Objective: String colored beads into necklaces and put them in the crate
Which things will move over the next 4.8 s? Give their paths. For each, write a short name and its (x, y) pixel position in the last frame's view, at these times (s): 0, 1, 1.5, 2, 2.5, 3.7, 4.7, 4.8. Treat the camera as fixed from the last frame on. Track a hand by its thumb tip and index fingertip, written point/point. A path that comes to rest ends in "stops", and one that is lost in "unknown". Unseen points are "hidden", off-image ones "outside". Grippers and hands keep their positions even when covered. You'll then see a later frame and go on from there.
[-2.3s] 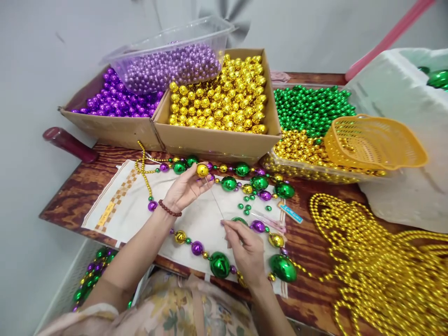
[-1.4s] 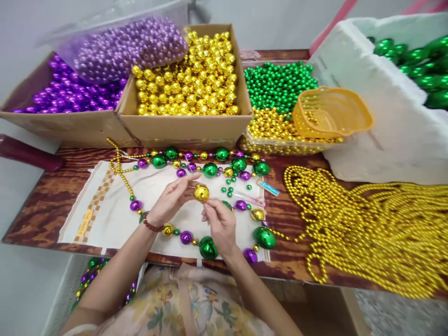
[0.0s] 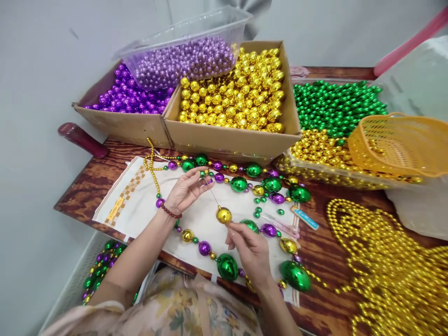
long beading needle: (216, 200) (214, 188) (217, 187) (219, 188) (218, 190) (218, 198) (240, 228) (230, 208)
large gold bead: (224, 216) (222, 207) (225, 207) (227, 208) (226, 212) (221, 206) (245, 234) (251, 234)
small green bead: (203, 175) (216, 196) (220, 196) (222, 196) (222, 199) (218, 194) hidden hidden
large purple bead: hidden hidden hidden (180, 133) (205, 167) (216, 182) (234, 220) (239, 220)
left hand: (202, 173)/(205, 168) (171, 125)/(175, 123) (171, 94)/(169, 93) (180, 131)/(181, 124) (205, 163)/(208, 158) (214, 180)/(217, 172) (275, 201)/(280, 197) (294, 202)/(301, 201)
right hand: (231, 229)/(225, 230) (225, 217)/(221, 220) (228, 216)/(224, 220) (231, 219)/(226, 222) (230, 225)/(226, 225) (224, 219)/(220, 218) (251, 235)/(244, 240) (257, 238)/(249, 243)

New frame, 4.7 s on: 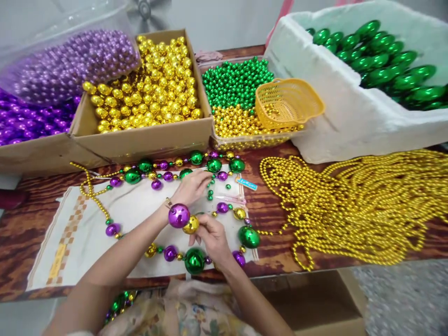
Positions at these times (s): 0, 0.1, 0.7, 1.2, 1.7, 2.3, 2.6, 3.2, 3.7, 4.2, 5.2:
long beading needle: (186, 220) (172, 206) (185, 206) (202, 201) (174, 194) (174, 199) (169, 196) (175, 179) (186, 162) (170, 141) (186, 128)
large gold bead: (191, 224) (195, 222) (205, 224) (208, 210) (189, 206) (183, 205) (176, 202) (172, 215) (172, 214) (170, 214) (184, 215)
small green bead: hidden hidden (206, 214) (202, 202) (182, 196) (176, 195) (172, 193) hidden hidden hidden (176, 216)
large purple bead: (179, 216) (182, 214) (194, 215) (198, 191) (171, 187) (167, 187) (163, 184) (176, 198) (174, 201) (171, 202) (171, 210)
small gold bead: hidden hidden hidden (193, 147) (146, 169) (151, 181) (154, 176) hidden hidden hidden hidden
left hand: (213, 181)/(216, 176) (228, 176)/(231, 174) (241, 119)/(246, 122) (192, 143)/(199, 140) (144, 167)/(149, 162) (149, 177)/(154, 174) (151, 171)/(159, 172) (175, 185)/(181, 187) (178, 187)/(180, 191) (175, 187)/(178, 189) (162, 201)/(166, 204)
right hand: (195, 223)/(194, 229) (199, 224)/(198, 230) (211, 224)/(208, 231) (212, 217)/(206, 224) (191, 213)/(191, 222) (184, 212)/(185, 217) (179, 207)/(180, 211) (174, 178)/(176, 181) (174, 170)/(180, 175) (166, 159)/(172, 164) (181, 157)/(183, 159)

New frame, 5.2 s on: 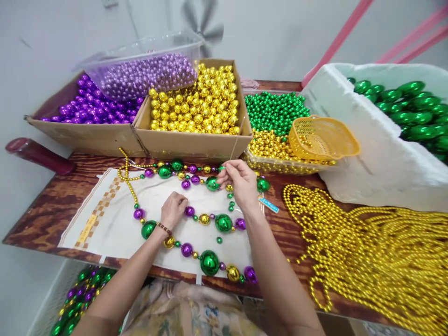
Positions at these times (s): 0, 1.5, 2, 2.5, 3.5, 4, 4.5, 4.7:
long beading needle: (236, 142) (213, 194) (210, 206) (206, 199) (197, 207) hidden hidden hidden
left hand: (186, 201)/(188, 205) (225, 118)/(221, 125) (259, 128)/(262, 128) (265, 126)/(268, 129) (244, 200)/(238, 203) outside (263, 207)/(260, 208) (260, 208)/(254, 210)
right hand: (226, 164)/(224, 167) (223, 211)/(214, 211) (222, 217)/(212, 214) (221, 217)/(210, 214) (212, 224)/(204, 222) unknown

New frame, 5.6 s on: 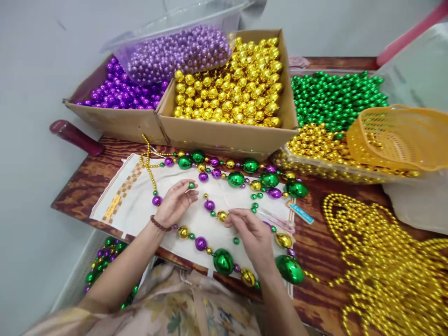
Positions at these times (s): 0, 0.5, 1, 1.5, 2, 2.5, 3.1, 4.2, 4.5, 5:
long beading needle: (224, 198) (202, 198) (200, 202) (205, 205) (222, 187) (230, 167) (198, 144) (217, 171) (226, 188) (237, 176)
small green bead: (192, 186) (187, 179) (185, 181) (195, 190) (227, 208) (232, 194) (206, 164) (221, 191) (225, 195) (239, 197)
large purple bead: (203, 176) (203, 176) (203, 176) (203, 176) (203, 175) (195, 180) (191, 177) (197, 176) (208, 180) (216, 180)
left hand: (192, 184)/(193, 182) (185, 175)/(190, 176) (184, 176)/(188, 179) (194, 181)/(198, 187) (207, 173)/(200, 172) (196, 180)/(197, 174) (190, 176)/(192, 170) (199, 177)/(199, 171) (209, 183)/(213, 178) (218, 162)/(218, 158)
right hand: (234, 215)/(229, 213) (221, 224)/(216, 225) (217, 223)/(213, 226) (217, 219)/(213, 221) (229, 215)/(228, 216) (232, 206)/(231, 203) (208, 175)/(209, 173) (222, 199)/(222, 198) (227, 204)/(225, 204) (241, 205)/(237, 204)

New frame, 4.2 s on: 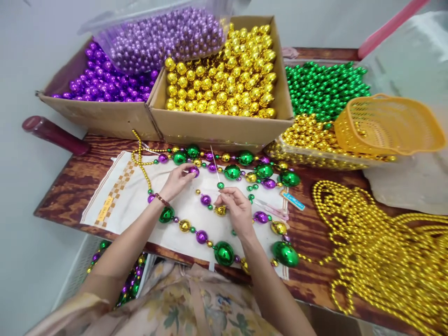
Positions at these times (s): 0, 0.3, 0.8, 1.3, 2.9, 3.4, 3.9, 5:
long beading needle: (216, 166) (225, 183) (236, 170) (219, 189) hidden hidden hidden (198, 197)
small green bead: (221, 186) (225, 190) (238, 191) (221, 191) hidden hidden hidden hidden
large purple bead: (194, 172) (204, 175) stops
jumbo green bead: hidden hidden hidden hidden hidden hidden (243, 192) (174, 171)
left hand: (196, 174)/(196, 167) (207, 179)/(210, 173) (216, 157)/(216, 153) (228, 194)/(224, 191) (323, 249)/(327, 253) (274, 177)/(274, 171) (241, 204)/(240, 175) (164, 162)/(172, 162)
right hand: (222, 195)/(221, 193) (227, 199)/(225, 199) (241, 198)/(237, 198) (223, 200)/(220, 202) unknown

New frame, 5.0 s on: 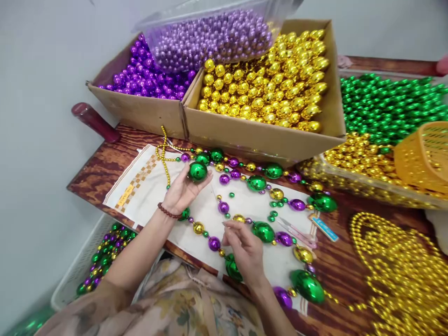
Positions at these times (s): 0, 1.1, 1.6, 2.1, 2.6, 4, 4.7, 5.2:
long beading needle: (218, 203) (209, 184) (258, 178) (217, 207) (236, 204) (220, 197) (229, 155) (287, 161)
jumbo green bead: (198, 172) (213, 196) (255, 205) (231, 230) (242, 226) (230, 214) (231, 185) (231, 193)
small lavender bead: hidden hidden hidden hidden hidden (209, 175) (230, 172) hidden
left hand: (189, 161)/(198, 163) (211, 194)/(215, 181) (208, 181)/(212, 175) (256, 201)/(262, 201) (264, 197)/(265, 194) (207, 172)/(211, 172) (235, 159)/(237, 163) (255, 180)/(252, 187)
right hand: (227, 229)/(222, 227) (220, 215)/(217, 217) (251, 218)/(249, 220) (243, 244)/(238, 251) (251, 238)/(245, 245) (241, 229)/(238, 234) (226, 197)/(227, 199) (291, 153)/(280, 161)

